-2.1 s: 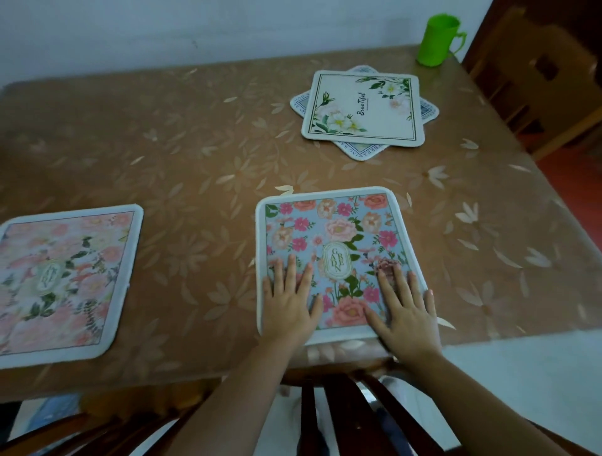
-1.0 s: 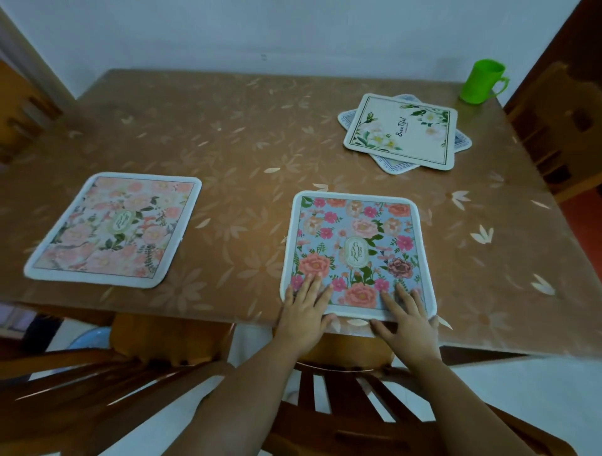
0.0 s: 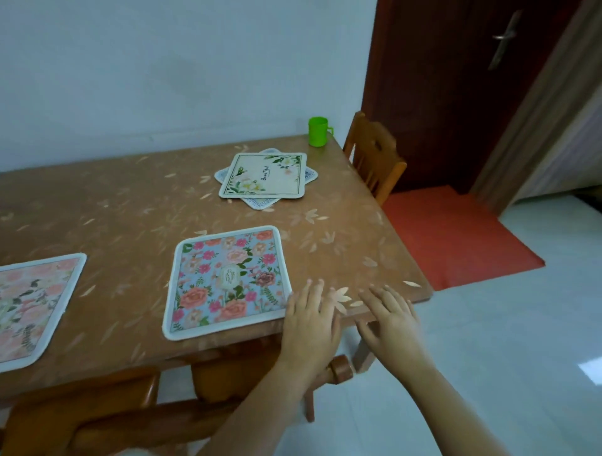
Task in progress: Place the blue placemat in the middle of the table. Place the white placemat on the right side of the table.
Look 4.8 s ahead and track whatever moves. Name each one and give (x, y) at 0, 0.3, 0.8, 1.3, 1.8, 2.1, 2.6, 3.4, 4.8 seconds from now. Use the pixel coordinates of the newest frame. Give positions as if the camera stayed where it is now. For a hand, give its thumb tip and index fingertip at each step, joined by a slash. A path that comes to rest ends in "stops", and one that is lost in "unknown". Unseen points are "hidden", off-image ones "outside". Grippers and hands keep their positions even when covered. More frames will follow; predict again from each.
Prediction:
white floral placemat with 'Beautiful' lettering: (264, 175) (264, 175) (264, 175) (264, 175) (264, 175) (264, 175) (264, 175) (265, 174) (355, 221)
left hand: (336, 323)/(332, 296) (373, 338)/(370, 310) (409, 266)/(402, 247) (383, 202)/(370, 203) (344, 194)/(331, 184) (313, 200)/(303, 195) (277, 190)/(270, 197) (267, 202)/(263, 196) (377, 215)/(373, 215)
right hand: (359, 330)/(361, 301) (408, 322)/(413, 295) (434, 248)/(432, 228) (396, 200)/(389, 187) (358, 185)/(348, 175) (328, 190)/(319, 181) (285, 198)/(280, 191) (283, 197)/(282, 194) (394, 214)/(396, 213)

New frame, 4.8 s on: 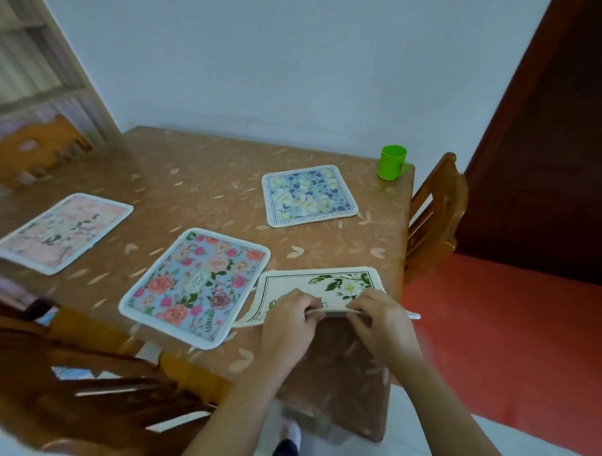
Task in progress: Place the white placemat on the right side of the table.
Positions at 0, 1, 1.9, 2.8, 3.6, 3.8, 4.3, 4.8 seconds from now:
white floral placemat with 'Beautiful' lettering: (320, 292) outside outside outside outside outside outside outside
left hand: (322, 304)/(321, 301) outside outside outside outside outside outside outside
right hand: (349, 314)/(349, 314) outside outside outside outside outside outside outside

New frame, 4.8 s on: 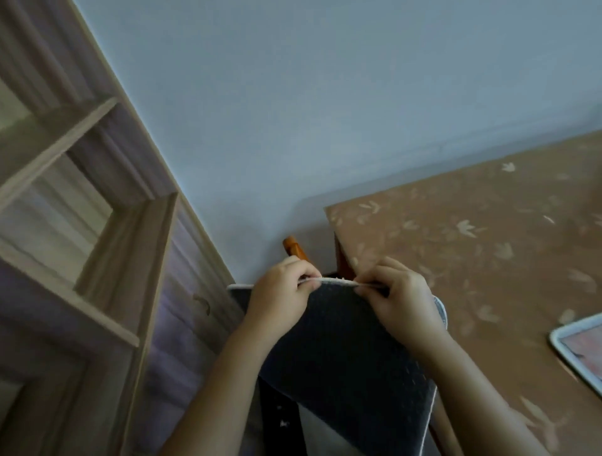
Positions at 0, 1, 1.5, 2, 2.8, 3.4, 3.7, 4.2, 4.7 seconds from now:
white floral placemat with 'Beautiful' lettering: (340, 343) (475, 193) (461, 249) (456, 258) (445, 245) (431, 236) (425, 232) stops
left hand: (317, 278)/(320, 280) (476, 160)/(480, 159) (426, 260)/(428, 260) (410, 275)/(414, 274) (399, 270)/(405, 268) (384, 254)/(387, 252) (371, 250)/(374, 245) (366, 243)/(365, 241) (368, 247)/(367, 243)
right hand: (360, 287)/(357, 285) (511, 176)/(510, 172) (442, 282)/(446, 281) (424, 299)/(426, 295) (422, 297)/(421, 295) (399, 274)/(400, 271) (386, 258)/(386, 259) (374, 254)/(377, 252) (390, 265)/(391, 266)

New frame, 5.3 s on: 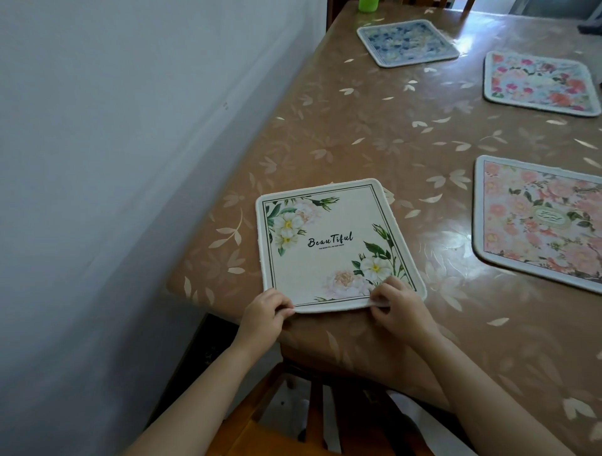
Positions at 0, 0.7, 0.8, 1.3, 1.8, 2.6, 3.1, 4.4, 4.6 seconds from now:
white floral placemat with 'Beautiful' lettering: (332, 243) (369, 252) (369, 253) (364, 260) stops
left hand: (290, 308)/(290, 310) (299, 300)/(299, 300) (297, 302)/(297, 302) (288, 308)/(289, 309) (295, 315)/(294, 315) (308, 318)/(304, 300) (350, 302)/(349, 260) (343, 286)/(345, 253) (340, 307)/(342, 272)
right hand: (377, 308)/(376, 301) (393, 327)/(394, 325) (391, 329)/(393, 327) (396, 345)/(399, 342) (406, 353)/(406, 352) (393, 347)/(400, 342) (349, 313)/(366, 268) (377, 300)/(389, 269) (373, 315)/(387, 282)

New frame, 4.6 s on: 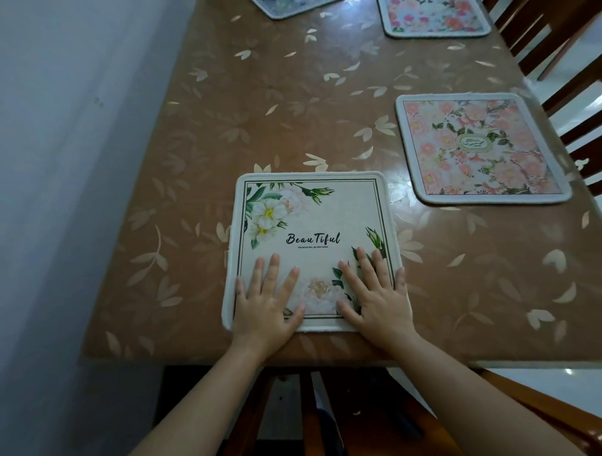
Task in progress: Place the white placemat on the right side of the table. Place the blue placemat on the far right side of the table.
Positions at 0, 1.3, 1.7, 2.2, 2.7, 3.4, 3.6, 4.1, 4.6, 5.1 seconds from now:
left hand: (303, 302)/(294, 262) (432, 336)/(434, 297) outside outside outside outside outside outside outside outside
right hand: (339, 298)/(344, 258) (489, 338)/(500, 300) outside outside outside outside outside outside outside outside

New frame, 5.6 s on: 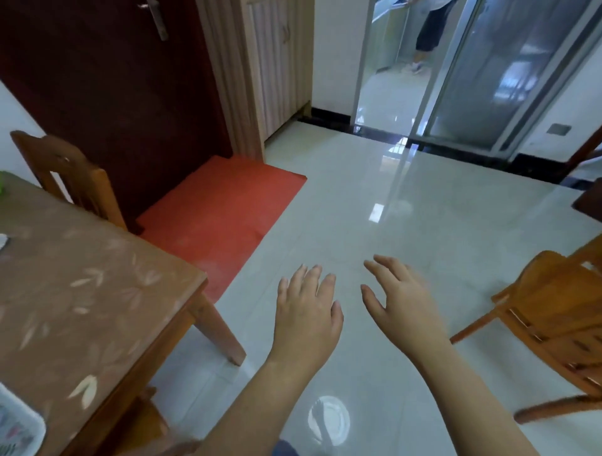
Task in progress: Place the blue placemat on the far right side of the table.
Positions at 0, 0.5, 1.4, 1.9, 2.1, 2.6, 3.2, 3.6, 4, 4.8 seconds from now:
blue leaf-pattern placemat with lettered border: (2, 241) (2, 241) (2, 241) (2, 241) (2, 241) (2, 241) (2, 241) (2, 241) (2, 241) outside
left hand: (333, 305)/(328, 278) (254, 193)/(248, 176) (178, 111)/(164, 102) (102, 126)/(86, 123) (60, 136)/(42, 134) (7, 174)/outside outside (9, 229)/outside (16, 236)/outside outside
right hand: (365, 288)/(369, 266) (271, 179)/(270, 167) (184, 95)/(176, 88) (118, 117)/(104, 108) (75, 120)/(59, 113) (8, 152)/outside outside outside (12, 231)/outside outside

